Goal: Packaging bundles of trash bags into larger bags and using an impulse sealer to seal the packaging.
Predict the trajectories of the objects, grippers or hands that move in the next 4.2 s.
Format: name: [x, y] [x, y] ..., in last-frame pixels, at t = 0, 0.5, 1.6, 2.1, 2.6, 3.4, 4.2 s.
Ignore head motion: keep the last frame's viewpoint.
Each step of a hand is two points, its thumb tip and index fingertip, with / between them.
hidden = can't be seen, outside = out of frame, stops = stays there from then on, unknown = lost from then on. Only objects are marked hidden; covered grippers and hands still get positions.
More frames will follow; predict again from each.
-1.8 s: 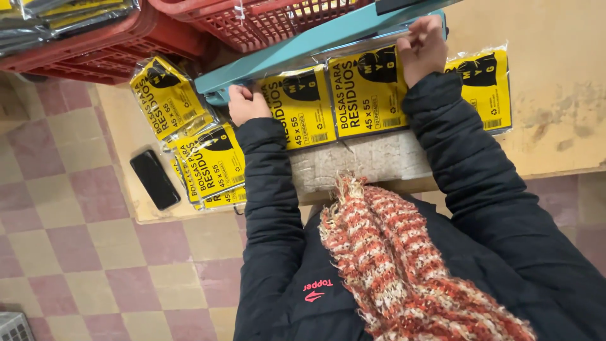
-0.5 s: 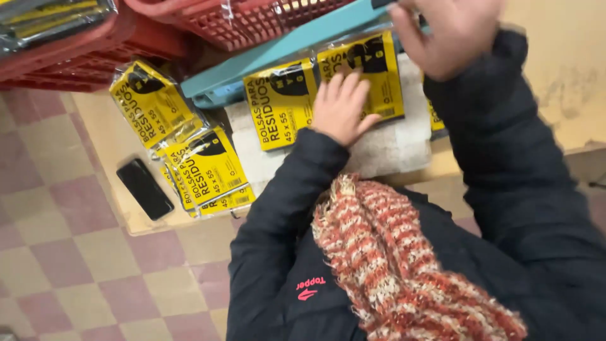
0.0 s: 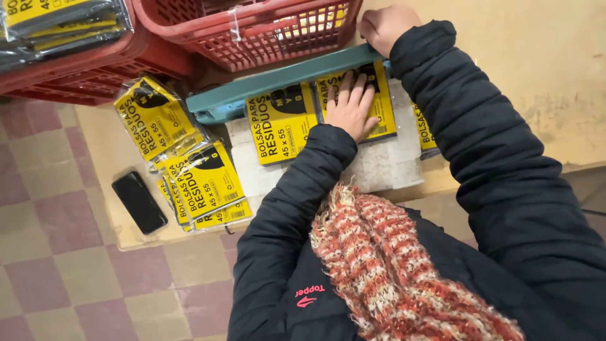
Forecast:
yellow trash bag pack: [283, 122] [283, 122] [283, 122] [288, 115] [295, 127] [358, 124] hidden
yellow trash bag pack: [356, 102] [357, 107] [357, 107] [357, 107] [353, 100] [367, 148] [435, 113]
left hand: [377, 122]/[371, 85] [302, 147]/[290, 147] [278, 139]/[248, 125] [270, 118]/[243, 107] [276, 126]/[269, 112] [339, 132]/[340, 119] [195, 197]/[181, 199]
right hand: [361, 24]/[365, 24] [365, 26]/[370, 27] [359, 25]/[364, 31] [374, 76]/[374, 81] [362, 90]/[385, 71] [397, 128]/[401, 102] [431, 99]/[437, 94]

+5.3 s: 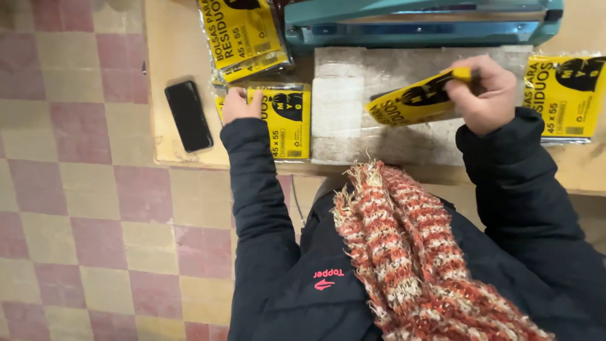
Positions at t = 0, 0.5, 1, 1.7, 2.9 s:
yellow trash bag pack: [421, 98] [477, 110] [462, 77] [477, 64] [473, 55]
yellow trash bag pack: [270, 121] [310, 83] [383, 72] [396, 62] [393, 54]
left hand: [258, 91]/[244, 93] [274, 111]/[278, 107] [349, 25]/[342, 26] [394, 75]/[383, 49] [453, 112]/[476, 82]
right hand: [451, 84]/[452, 79] [535, 101]/[527, 103] [518, 28]/[512, 27] [482, 75]/[508, 39] outside

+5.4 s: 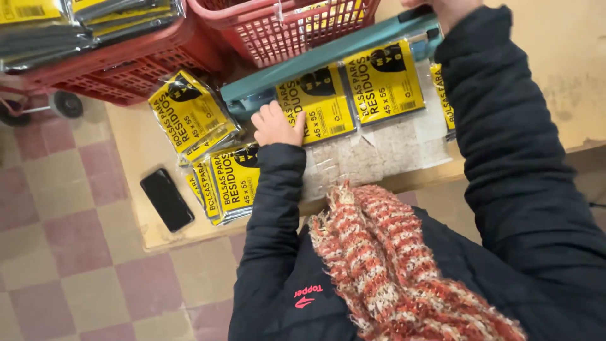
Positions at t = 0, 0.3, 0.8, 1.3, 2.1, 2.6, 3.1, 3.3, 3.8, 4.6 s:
yellow trash bag pack: [383, 81] [379, 81] [403, 77] [332, 115] [375, 114] [471, 77] [453, 84] [447, 92] [454, 98] hidden
yellow trash bag pack: [315, 104] [315, 102] [316, 102] [296, 95] [369, 109] hidden hidden hidden hidden hidden
thick stack of yellow packs: hidden hidden hidden hidden hidden hidden [441, 108] [440, 111] [454, 108] outside
left hand: [303, 112]/[276, 104] [304, 112]/[275, 92] [294, 112]/[277, 100] [290, 111]/[288, 108] [351, 121]/[350, 112] [454, 97]/[436, 88] [450, 147]/[433, 146] [440, 139]/[433, 143] [460, 120]/[439, 117] [599, 96]/[562, 58]
right hand: outside [389, 74]/[410, 57] [424, 65]/[436, 51] [338, 91]/[337, 82] [400, 107]/[401, 98] [492, 63]/[496, 54] [450, 65]/[449, 45] [449, 88]/[440, 68] [477, 99]/[472, 79] outside

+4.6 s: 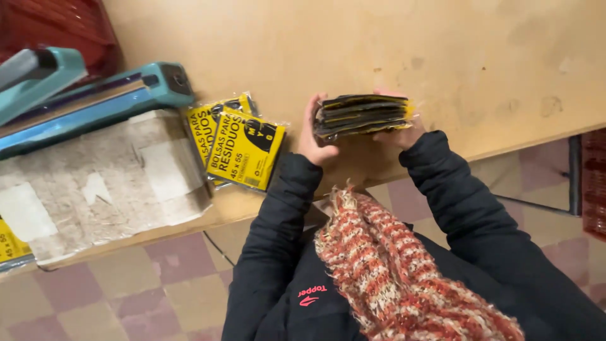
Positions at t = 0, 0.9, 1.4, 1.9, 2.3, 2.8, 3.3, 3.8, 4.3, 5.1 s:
thick stack of yellow packs: [363, 114] [375, 100] [372, 114] [367, 120] [361, 120] [358, 117] [339, 111] stops
small stack of yellow packs: [237, 144] [237, 144] [237, 144] [237, 144] [237, 144] [237, 144] [237, 144] [231, 140] [222, 139] [216, 152]
left hand: [334, 148]/[318, 96] [342, 115]/[328, 70] [347, 134]/[341, 84] [359, 148]/[343, 92] [348, 146]/[325, 90] [344, 146]/[306, 93] [256, 182]/[241, 179] [273, 164]/[260, 155] [250, 159]/[249, 153] [261, 163]/[235, 163]
right hand: [375, 130]/[383, 92] [370, 92]/[353, 79] [370, 88]/[350, 77] [370, 97]/[346, 80] [368, 107]/[347, 86] [378, 108]/[358, 92] [349, 104]/[346, 79] [253, 114]/[253, 99] [230, 104]/[224, 93] [229, 108]/[224, 100]

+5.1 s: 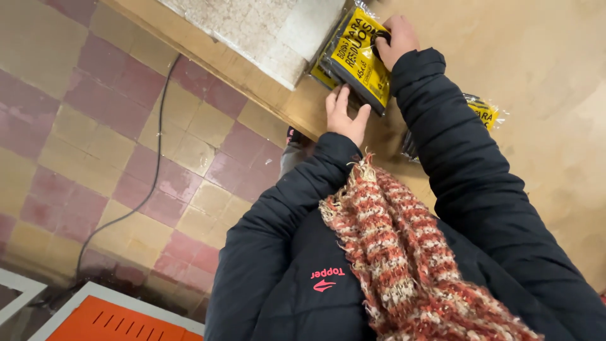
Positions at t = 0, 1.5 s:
thick stack of yellow packs: [459, 123] [438, 131]
small stack of yellow packs: [358, 59] [462, 126]
left hand: [366, 106]/[345, 83] [423, 139]/[421, 98]
right hand: [379, 36]/[383, 26] [465, 129]/[481, 109]

